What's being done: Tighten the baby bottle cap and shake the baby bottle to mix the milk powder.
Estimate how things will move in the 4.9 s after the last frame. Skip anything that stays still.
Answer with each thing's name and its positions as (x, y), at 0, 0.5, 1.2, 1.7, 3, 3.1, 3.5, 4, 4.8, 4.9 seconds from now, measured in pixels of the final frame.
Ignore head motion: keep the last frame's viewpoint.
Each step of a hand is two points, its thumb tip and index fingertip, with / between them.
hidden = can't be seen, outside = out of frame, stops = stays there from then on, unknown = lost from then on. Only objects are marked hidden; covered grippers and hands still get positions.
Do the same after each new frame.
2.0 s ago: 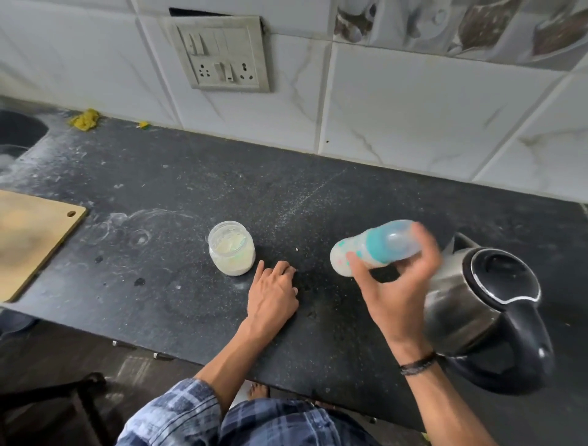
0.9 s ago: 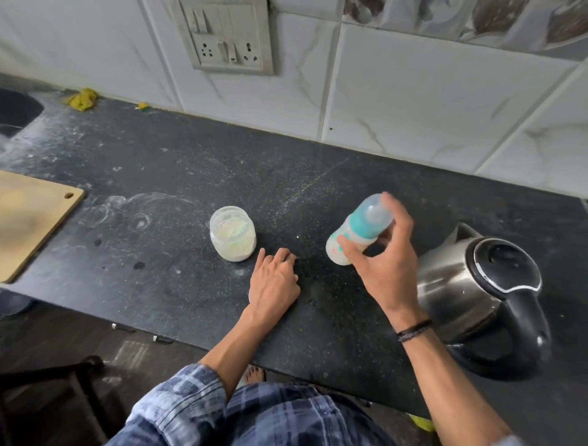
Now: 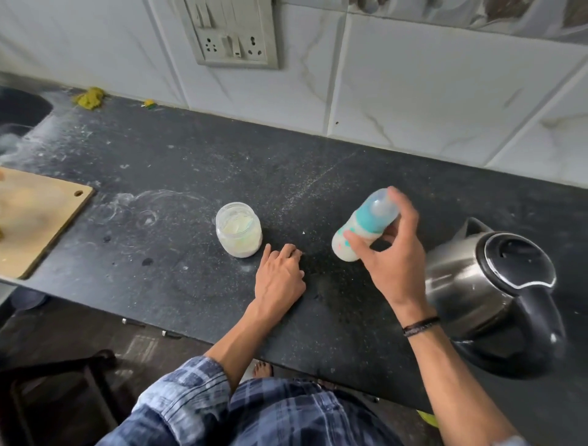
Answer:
baby bottle with teal collar and clear cap: (366, 224) (401, 208) (356, 230) (344, 250) (391, 219) (426, 214) (373, 212) (412, 215) (384, 212) (405, 204)
right hand: (351, 234)/(401, 192) (367, 222)/(438, 194) (340, 240)/(377, 201) (332, 264)/(349, 226) (361, 231)/(443, 186) (374, 224)/(481, 192) (353, 222)/(420, 181) (369, 222)/(460, 192) (357, 220)/(432, 183) (365, 212)/(450, 179)

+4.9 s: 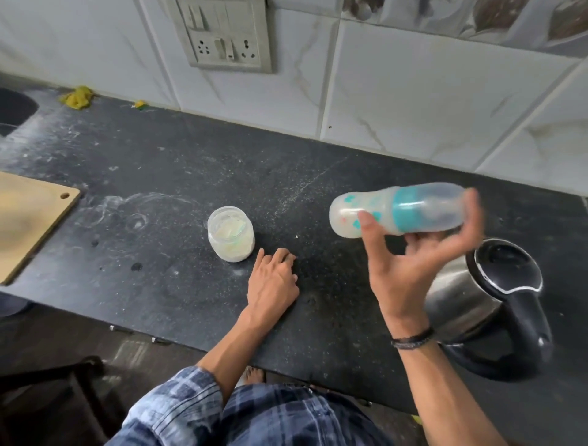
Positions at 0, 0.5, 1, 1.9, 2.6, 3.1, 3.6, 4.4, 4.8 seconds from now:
baby bottle with teal collar and clear cap: (397, 211) (382, 220) (350, 223) (383, 220) (362, 230) (405, 221) (367, 228) (395, 208) (373, 224)
right hand: (357, 218)/(441, 186) (354, 227)/(432, 192) (337, 229)/(402, 186) (359, 224)/(441, 189) (346, 237)/(404, 197) (371, 231)/(458, 200) (351, 234)/(417, 197) (366, 219)/(441, 187) (354, 231)/(414, 194)

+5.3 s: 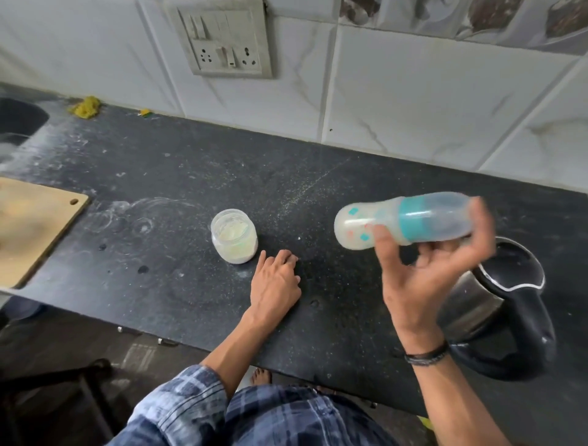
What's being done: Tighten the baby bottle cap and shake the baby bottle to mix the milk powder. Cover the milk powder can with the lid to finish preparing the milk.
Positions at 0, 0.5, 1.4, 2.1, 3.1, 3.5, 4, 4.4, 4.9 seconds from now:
baby bottle with teal collar and clear cap: (402, 221) (359, 225) (350, 230) (365, 226) (332, 254) stops
left hand: (296, 276)/(295, 254) (296, 275)/(295, 254) (297, 275)/(295, 255) (297, 273)/(295, 252) (297, 277)/(295, 255) (297, 277)/(294, 253) (275, 296)/(281, 280) (254, 300)/(260, 284) (253, 317)/(254, 300)
right hand: (374, 232)/(459, 202) (346, 231)/(397, 191) (336, 235)/(385, 198) (350, 232)/(397, 195) (317, 269)/(342, 230) (319, 286)/(355, 257) (307, 315)/(313, 306) (277, 319)/(296, 281) (259, 318)/(275, 265)

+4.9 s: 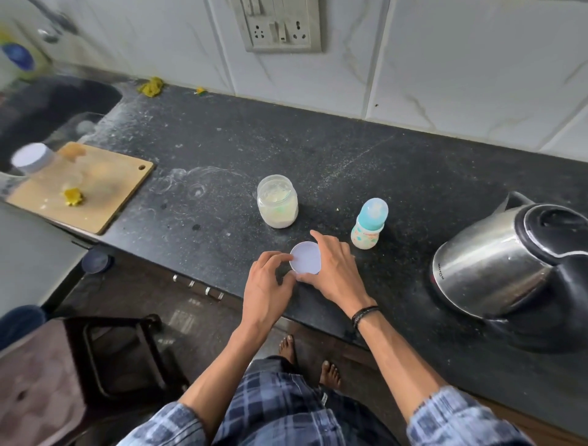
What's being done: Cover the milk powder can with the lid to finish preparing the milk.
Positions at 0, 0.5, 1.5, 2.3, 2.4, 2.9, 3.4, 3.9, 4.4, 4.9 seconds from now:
round white jar lid: (306, 258) (311, 244) (284, 184) (271, 187) stops
left hand: (291, 272)/(293, 258) (267, 241)/(264, 219) (281, 218)/(270, 181) stops
right hand: (296, 276)/(314, 230) (299, 259)/(320, 219) (273, 202)/(282, 156) (261, 198)/(269, 166) (257, 197)/(271, 166) (247, 189)/(283, 171) (257, 193)/(283, 173) (256, 193)/(285, 172) (258, 191)/(283, 166) (261, 198)/(269, 169)

